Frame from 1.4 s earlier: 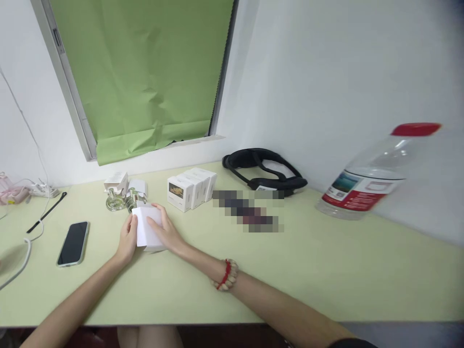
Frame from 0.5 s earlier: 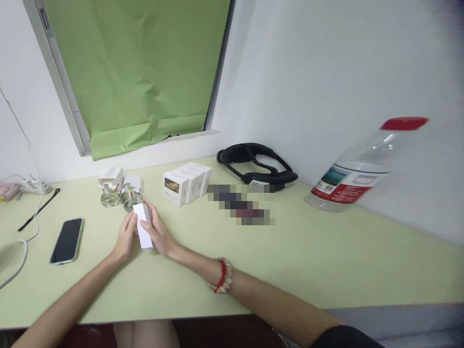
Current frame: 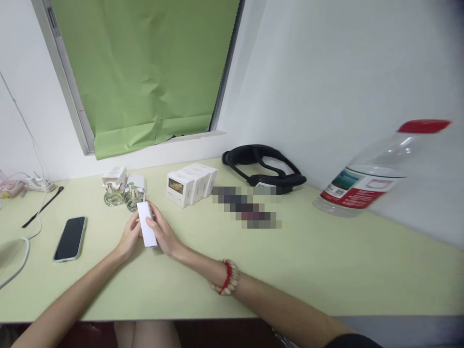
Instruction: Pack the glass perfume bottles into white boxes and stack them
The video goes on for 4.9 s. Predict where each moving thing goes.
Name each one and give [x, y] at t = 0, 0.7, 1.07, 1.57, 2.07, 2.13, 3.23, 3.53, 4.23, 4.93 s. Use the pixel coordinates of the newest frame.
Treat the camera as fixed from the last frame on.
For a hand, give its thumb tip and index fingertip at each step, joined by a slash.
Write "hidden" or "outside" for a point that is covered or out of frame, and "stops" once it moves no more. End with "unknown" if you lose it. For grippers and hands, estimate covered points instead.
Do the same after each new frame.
plain white cardboard insert: [147, 224] [150, 224] [151, 224] [151, 224] [157, 216] [157, 216] [158, 225] [158, 226] [158, 218] [154, 209]
left hand: [148, 217]/[149, 208] [144, 216]/[146, 207] [146, 216]/[147, 207] [146, 216]/[147, 207] [152, 225]/[157, 215] [151, 222]/[156, 213] [153, 226]/[153, 210] [154, 227]/[155, 213] [160, 241]/[155, 217] [117, 211]/[120, 204]
right hand: [145, 216]/[144, 200] [148, 214]/[143, 202] [148, 214]/[142, 202] [146, 217]/[142, 205] [152, 208]/[146, 206] [151, 209]/[147, 205] [156, 209]/[150, 192] unknown

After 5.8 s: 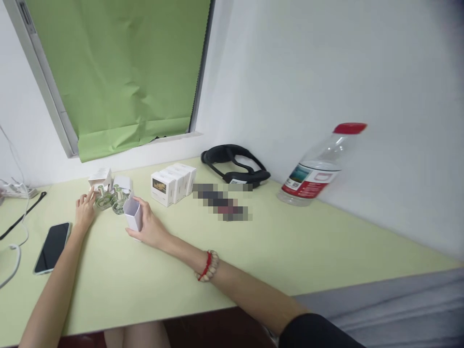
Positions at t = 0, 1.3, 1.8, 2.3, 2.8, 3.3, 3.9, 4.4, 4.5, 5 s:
plain white cardboard insert: [133, 214] [137, 212] [143, 206] [155, 202] [153, 201] [153, 203] [160, 198] [161, 197] stops
white printed perfume box: [100, 177] [118, 228] [122, 238] [119, 244] [119, 209] [124, 212] [137, 214] [134, 212] [134, 212] [129, 209]
left hand: [88, 207]/[96, 195] [122, 217]/[119, 214] [128, 223]/[121, 223] [116, 219]/[116, 225] [105, 207]/[104, 210] [126, 214]/[119, 203] [138, 219]/[131, 208] [137, 219]/[129, 206] [137, 219]/[129, 206] [133, 218]/[124, 204]
right hand: [128, 231]/[132, 199] [132, 227]/[137, 198] [138, 220]/[144, 192] [144, 200]/[157, 185] [158, 194]/[144, 193] [159, 193]/[143, 193] [153, 191]/[153, 189] [162, 184]/[153, 187] [163, 184]/[153, 187] [155, 190]/[154, 184]

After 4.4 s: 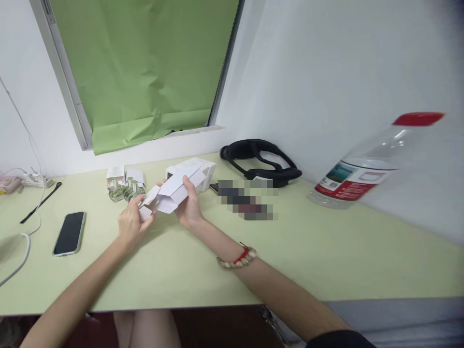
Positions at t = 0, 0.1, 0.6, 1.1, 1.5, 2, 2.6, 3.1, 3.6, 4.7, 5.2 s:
plain white cardboard insert: [178, 189] [179, 189] [177, 185] [177, 185] [176, 188] [160, 185] [144, 187] [146, 190] hidden hidden hidden
white printed perfume box: [148, 203] [148, 203] [143, 200] [147, 201] [154, 204] [153, 203] [149, 208] [151, 209] [178, 194] [169, 202] [164, 205]
left hand: [151, 210]/[143, 197] [151, 210]/[143, 197] [146, 209]/[137, 195] [149, 212]/[142, 199] [153, 215]/[149, 198] [156, 216]/[147, 200] [143, 207]/[137, 191] [138, 206]/[138, 198] [136, 203]/[132, 193] [171, 232]/[172, 210] [171, 233]/[170, 215]
right hand: [181, 175]/[169, 179] [182, 175]/[169, 178] [173, 181]/[170, 176] [178, 178]/[168, 175] [165, 184]/[182, 169] [157, 198]/[164, 174] [150, 204]/[148, 193] [148, 205]/[157, 189] [171, 188]/[151, 195] [157, 205]/[148, 208] unknown

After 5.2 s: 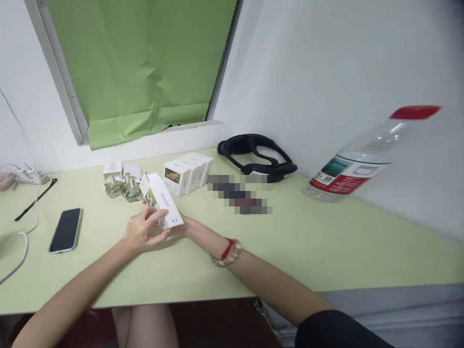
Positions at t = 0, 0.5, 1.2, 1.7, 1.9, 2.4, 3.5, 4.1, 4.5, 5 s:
plain white cardboard insert: hidden hidden [162, 179] [142, 189] [141, 188] [140, 187] [138, 184] hidden hidden hidden
white printed perfume box: [161, 201] [155, 197] [163, 195] [143, 202] [142, 201] [142, 201] [139, 194] [131, 205] [131, 211] [132, 209]
round glass perfume bottle: [114, 189] [114, 189] [114, 189] [114, 190] [113, 189] [107, 196] [111, 202] [111, 197] [124, 198] [126, 199]
left hand: [168, 228]/[166, 211] [155, 222]/[157, 207] [127, 199]/[121, 186] [117, 200]/[119, 192] [113, 197]/[117, 196] [106, 195]/[103, 198] [115, 202]/[109, 200] [114, 203]/[106, 192] [121, 202]/[118, 188] [124, 200]/[118, 196]

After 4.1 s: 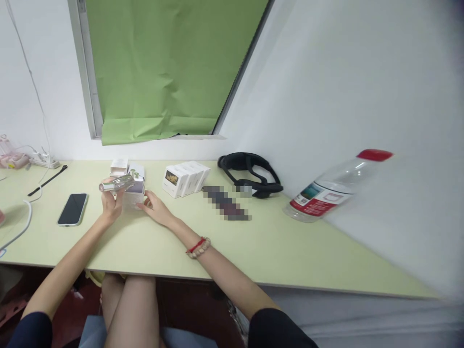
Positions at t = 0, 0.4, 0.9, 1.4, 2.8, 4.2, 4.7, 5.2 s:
white printed perfume box: [133, 195] [132, 200] [133, 199] [132, 201] [143, 198] stops
round glass perfume bottle: [120, 183] [131, 184] [132, 186] [132, 190] [137, 188] [140, 187] [145, 190] [142, 191]
left hand: [120, 189]/[114, 179] [126, 189]/[125, 177] [129, 188]/[124, 185] [129, 189]/[126, 188] [134, 193]/[132, 178] [137, 192]/[136, 180] [141, 197]/[141, 181] [142, 197]/[140, 184]
right hand: [137, 204]/[137, 195] [136, 205]/[135, 196] [136, 205]/[134, 196] [136, 205]/[134, 196] [143, 201]/[146, 190] [147, 197]/[147, 189] [141, 202]/[145, 182] [141, 199]/[140, 185]

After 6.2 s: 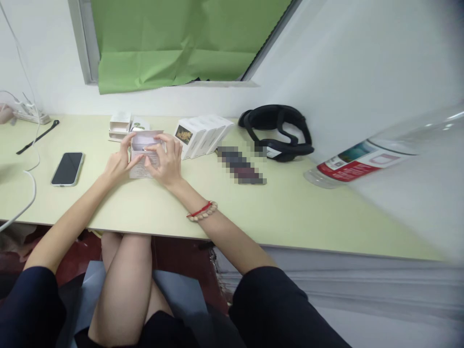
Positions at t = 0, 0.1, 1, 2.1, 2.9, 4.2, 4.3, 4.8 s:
white printed perfume box: [144, 159] [144, 159] [145, 158] [151, 157] stops
left hand: [142, 157]/[135, 134] [142, 156]/[136, 136] [137, 151]/[133, 132] [144, 153]/[147, 144] [147, 156]/[152, 144] [149, 157]/[149, 147] [151, 158]/[149, 148] [150, 157]/[153, 147]
right hand: [144, 158]/[143, 149] [145, 158]/[143, 148] [153, 152]/[156, 134] [161, 155]/[160, 148] [158, 156]/[159, 149] [168, 145]/[170, 130] [169, 145]/[164, 138] [167, 148]/[159, 145]

